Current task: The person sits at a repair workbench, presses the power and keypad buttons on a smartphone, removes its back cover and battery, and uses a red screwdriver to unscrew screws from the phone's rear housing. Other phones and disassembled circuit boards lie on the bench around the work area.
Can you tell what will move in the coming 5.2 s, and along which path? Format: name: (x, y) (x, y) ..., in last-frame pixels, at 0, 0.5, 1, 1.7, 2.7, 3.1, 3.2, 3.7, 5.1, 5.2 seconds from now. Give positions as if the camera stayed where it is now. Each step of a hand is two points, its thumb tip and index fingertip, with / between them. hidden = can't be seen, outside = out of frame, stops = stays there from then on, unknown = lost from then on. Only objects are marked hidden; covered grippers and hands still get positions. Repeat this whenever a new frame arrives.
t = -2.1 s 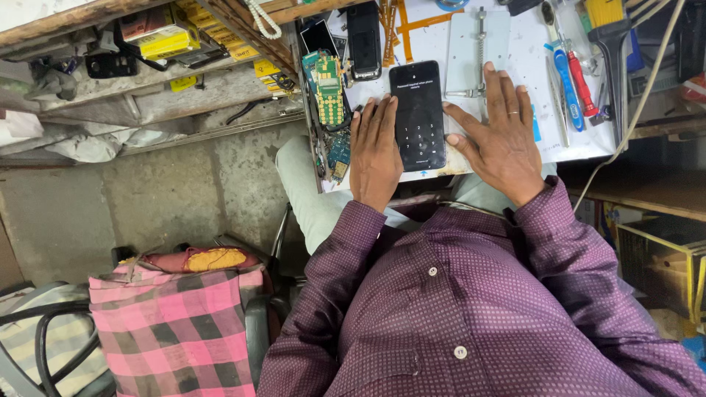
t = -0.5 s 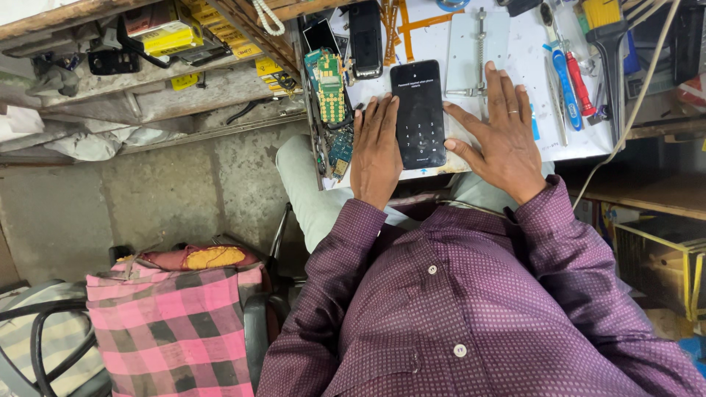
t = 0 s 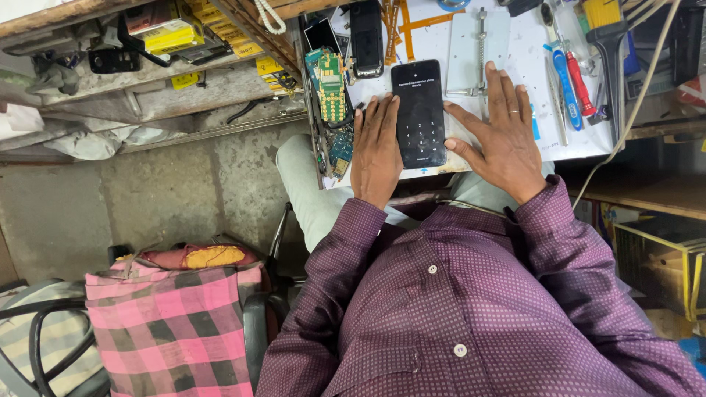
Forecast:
smartphone: (419, 115) (419, 115) (421, 117) (419, 99) (437, 104) (452, 103) (456, 102) (460, 110) (464, 108) (462, 102)
left hand: (387, 135)/(393, 96) (383, 126)/(383, 97) (404, 115)/(380, 91) (399, 98)/(397, 77) (405, 104)/(421, 88) (433, 103)/(434, 80) (437, 105)/(439, 80) (450, 109)/(421, 57) (456, 114)/(416, 65) (456, 113)/(424, 62)
right hand: (445, 142)/(449, 107) (477, 129)/(476, 111) (432, 177)/(447, 109) (429, 176)/(454, 96) (447, 161)/(462, 109) (493, 120)/(443, 117) (496, 117)/(440, 117) (491, 134)/(454, 113) (483, 142)/(469, 103) (478, 143)/(470, 98)

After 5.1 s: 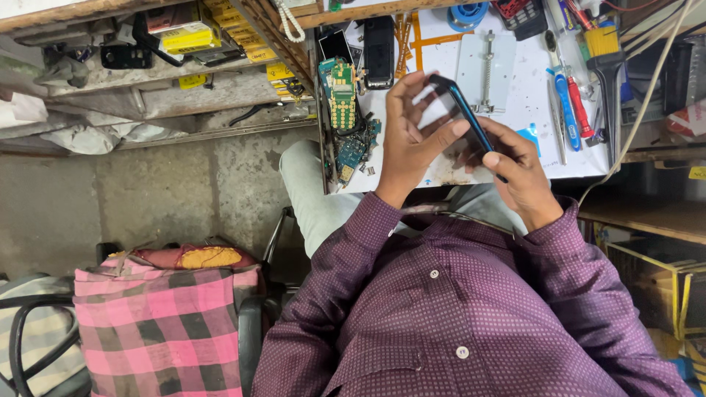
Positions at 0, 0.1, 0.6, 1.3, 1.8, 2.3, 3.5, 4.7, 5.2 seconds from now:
smartphone: (468, 124) (466, 118) (462, 118) (459, 120) (477, 114) (503, 110) (528, 103) (510, 107) (512, 109)
left hand: (461, 129)/(425, 80) (461, 128)/(431, 78) (460, 138)/(440, 80) (463, 140)/(437, 86) (465, 146)/(436, 88) (474, 157)/(438, 81) (475, 161)/(431, 88) (479, 148)/(432, 94) (484, 150)/(437, 95)
right hand: (485, 157)/(472, 119) (480, 157)/(474, 114) (472, 165)/(473, 105) (472, 168)/(469, 112) (482, 167)/(480, 107) (496, 166)/(490, 104) (520, 160)/(499, 98) (529, 129)/(486, 108) (528, 133)/(487, 112)

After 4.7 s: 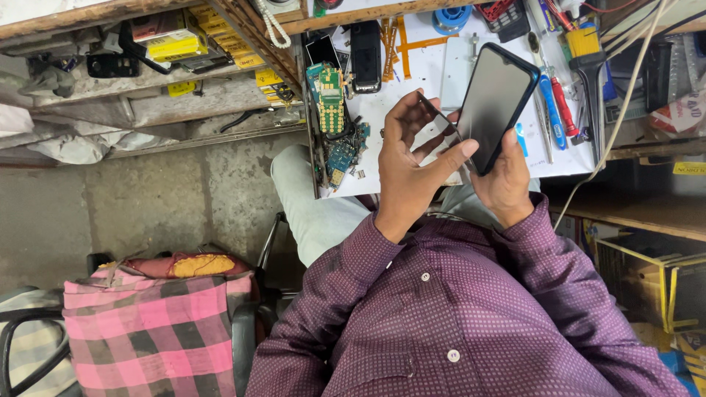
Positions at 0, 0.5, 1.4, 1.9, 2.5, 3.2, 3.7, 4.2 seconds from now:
smartphone: (496, 108) (498, 110) (506, 106) (488, 116) (479, 120) (481, 119) (497, 111) (485, 117)
left hand: (467, 149)/(419, 97) (472, 151)/(424, 98) (463, 151)/(426, 99) (441, 117)/(445, 95) (436, 107)/(442, 88) (441, 119)/(443, 97) (441, 125)/(430, 94) (447, 125)/(438, 86)
right hand: (516, 129)/(473, 109) (515, 133)/(475, 114) (534, 128)/(485, 107) (531, 119)/(461, 109) (526, 116)/(449, 114) (524, 113)/(453, 114) (530, 123)/(468, 106) (523, 125)/(466, 110)

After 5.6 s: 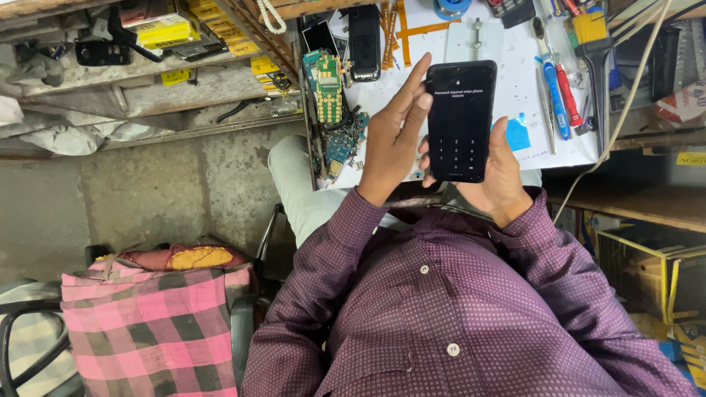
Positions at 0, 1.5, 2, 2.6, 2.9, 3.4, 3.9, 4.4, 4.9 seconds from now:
smartphone: (460, 121) (448, 132) (449, 130) (435, 114) (416, 121) (414, 124) (409, 133) (429, 159) (423, 170)
phone back cover: hidden hidden hidden (437, 111) (417, 119) (419, 121) (429, 128) (444, 170) (436, 182)
left hand: (430, 101)/(423, 59) (435, 103)/(426, 69) (437, 112)/(416, 68) (449, 127)/(438, 93) (387, 111)/(427, 90) (393, 116)/(416, 87) (415, 127)/(431, 103) (446, 164)/(446, 123) (438, 185)/(446, 143)
right hand: (508, 117)/(435, 118) (480, 117)/(424, 136) (485, 118)/(429, 123) (433, 160)/(450, 91) (409, 173)/(427, 106) (417, 171)/(428, 111) (429, 164)/(447, 107) (450, 130)/(443, 101) (449, 148)/(440, 118)

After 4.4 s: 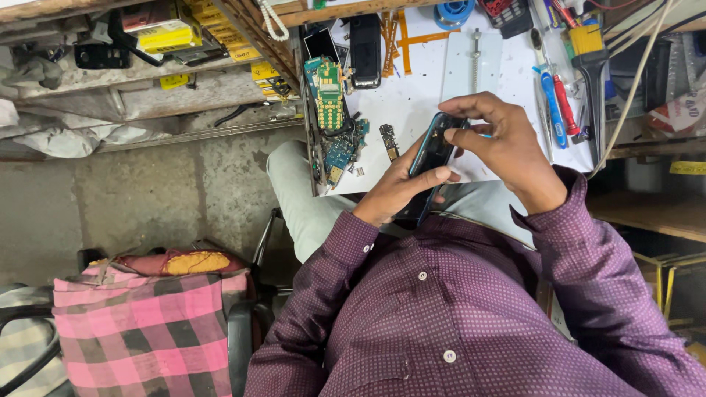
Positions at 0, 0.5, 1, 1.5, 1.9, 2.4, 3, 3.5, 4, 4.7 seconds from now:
smartphone: (428, 165) (422, 177) (426, 183) (428, 184) (430, 183) (430, 178) (404, 152) (391, 153) (391, 155) (375, 163)
phone back cover: (443, 176) (435, 188) (441, 191) (442, 193) (444, 192) (446, 187) (442, 145) (483, 138) (521, 116) (519, 108)
left hand: (445, 171)/(445, 130) (437, 192)/(445, 150) (445, 202)/(446, 152) (450, 205)/(449, 153) (453, 209)/(444, 149) (453, 199)/(443, 142) (425, 157)/(412, 124) (401, 161)/(394, 118) (401, 161)/(398, 120) (379, 167)/(382, 134)
right hand: (449, 137)/(443, 108) (448, 155)/(440, 125) (441, 156)/(438, 131) (438, 156)/(438, 133) (438, 156)/(434, 135) (457, 139)/(455, 108) (452, 193)/(469, 129) (495, 175)/(504, 139) (538, 144)/(564, 111) (477, 103)/(475, 95)

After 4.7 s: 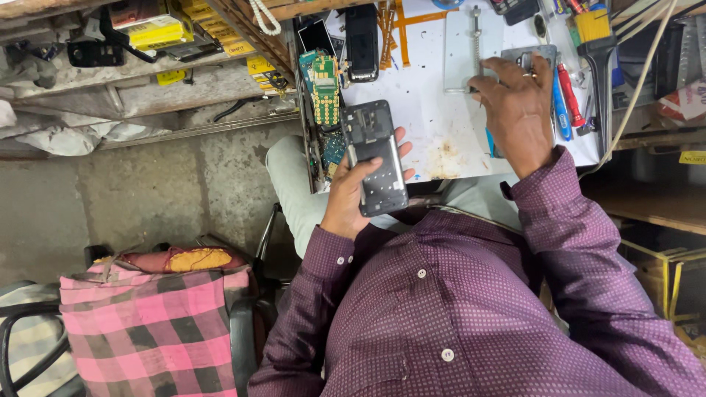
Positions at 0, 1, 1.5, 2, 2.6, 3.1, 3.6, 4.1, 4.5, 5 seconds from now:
smartphone: (375, 158) (382, 157) (405, 156) (417, 163) (416, 165) (417, 164) (424, 177) (419, 157) (381, 128) (422, 158)
red screwdriver: (569, 94) (569, 94) (565, 84) (597, 83) (591, 73) (627, 63) (529, 106) (483, 168) (488, 152) (470, 168)
left hand: (378, 162)/(382, 128) (385, 161)/(395, 134) (409, 157)/(408, 140) (418, 165)/(411, 142) (417, 166)/(412, 142) (418, 167)/(412, 142) (423, 179)/(409, 146) (414, 160)/(409, 139) (382, 138)/(371, 118) (420, 190)/(398, 143)
right hand: (479, 94)/(477, 86) (559, 134)/(553, 112) (579, 101)/(577, 82) (604, 87)/(611, 78) (569, 67)/(592, 45) (611, 59)/(619, 52) (511, 114)/(574, 75) (470, 175)/(464, 166) (478, 157)/(468, 159) (447, 177)/(456, 163)

